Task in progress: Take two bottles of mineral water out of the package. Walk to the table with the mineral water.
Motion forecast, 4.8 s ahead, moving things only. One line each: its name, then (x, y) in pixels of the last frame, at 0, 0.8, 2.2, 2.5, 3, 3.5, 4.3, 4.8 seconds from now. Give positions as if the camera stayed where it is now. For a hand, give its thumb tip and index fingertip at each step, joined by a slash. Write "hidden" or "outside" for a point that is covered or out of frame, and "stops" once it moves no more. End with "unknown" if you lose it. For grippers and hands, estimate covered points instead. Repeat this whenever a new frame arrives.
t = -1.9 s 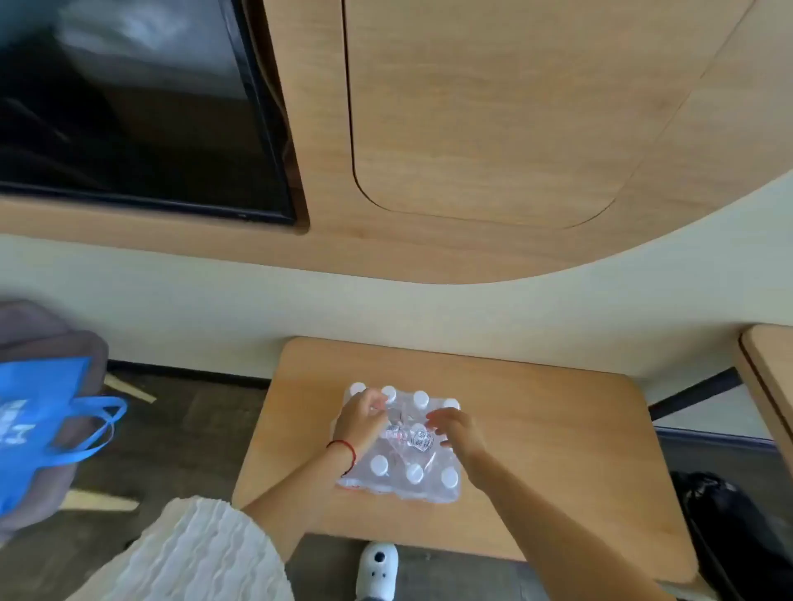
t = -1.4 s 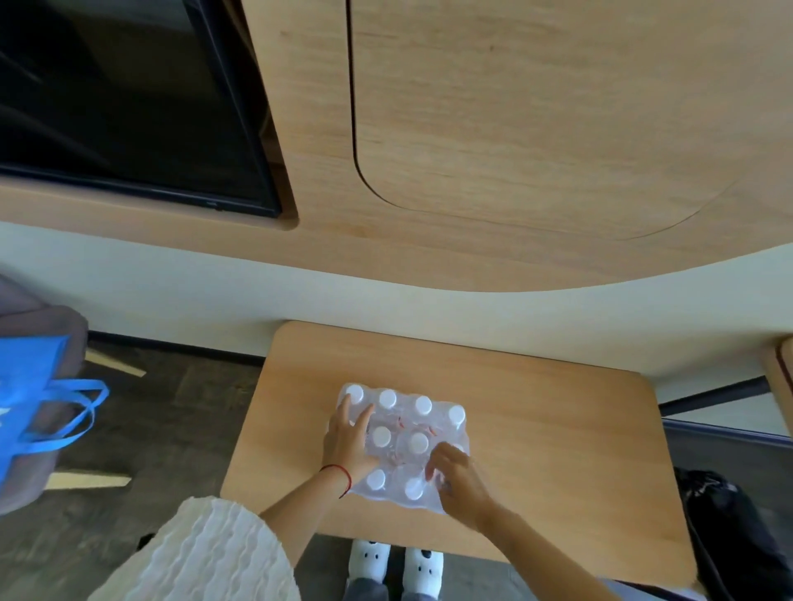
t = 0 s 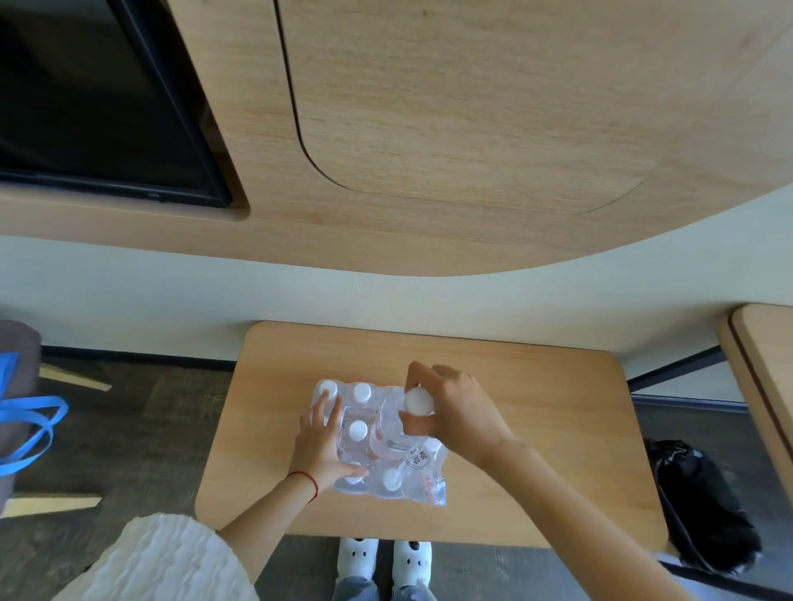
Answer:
clear water bottle with white cap and red label: (404, 419) (314, 415) (560, 442) outside outside outside outside outside
left hand: (371, 465)/(339, 388) (345, 444)/(329, 401) (609, 493)/(575, 427) outside outside outside outside outside
right hand: (403, 415)/(416, 392) (367, 451)/(366, 418) outside outside outside unknown

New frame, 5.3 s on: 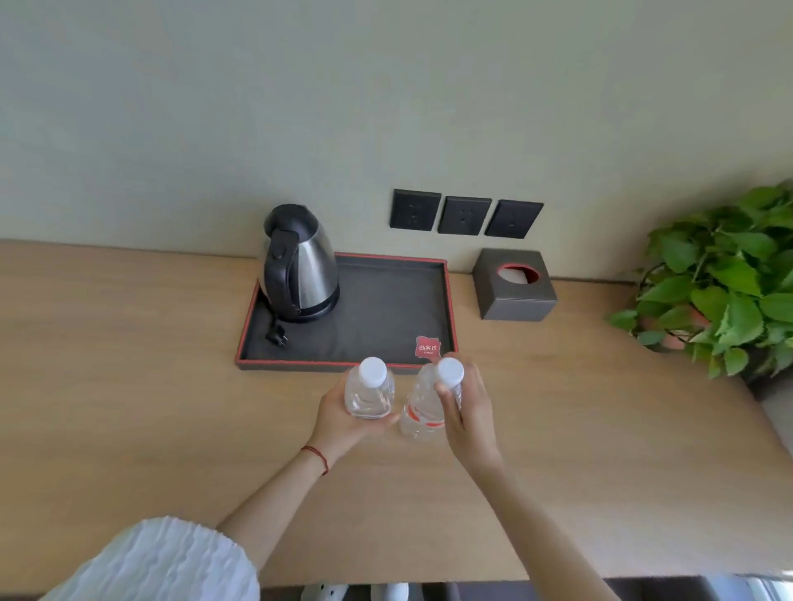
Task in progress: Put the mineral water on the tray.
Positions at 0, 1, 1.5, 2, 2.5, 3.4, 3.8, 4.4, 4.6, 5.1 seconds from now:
clear water bottle with white cap and red label: (369, 397) (373, 408) (379, 401) (383, 394) (386, 391) (376, 271) (381, 247) (381, 244) (386, 239) (385, 238)
clear water bottle with white cap and red label: (430, 401) (429, 410) (438, 296) (422, 244) stops
left hand: (401, 418)/(377, 388) (404, 377)/(385, 366) (400, 381)/(383, 374) (399, 375)/(385, 372) (400, 375)/(385, 370) (381, 247)/(371, 230) (374, 236)/(385, 220) (388, 217)/(388, 207) (389, 209)/(390, 200) (396, 208)/(389, 195)
right hand: (441, 377)/(434, 363) (426, 375)/(446, 353) (444, 262)/(453, 254) (432, 211)/(428, 208) (423, 210)/(415, 208) (426, 207)/(416, 204) (425, 204)/(413, 202) (426, 205)/(413, 202) (432, 209)/(419, 206) (423, 208)/(411, 201)

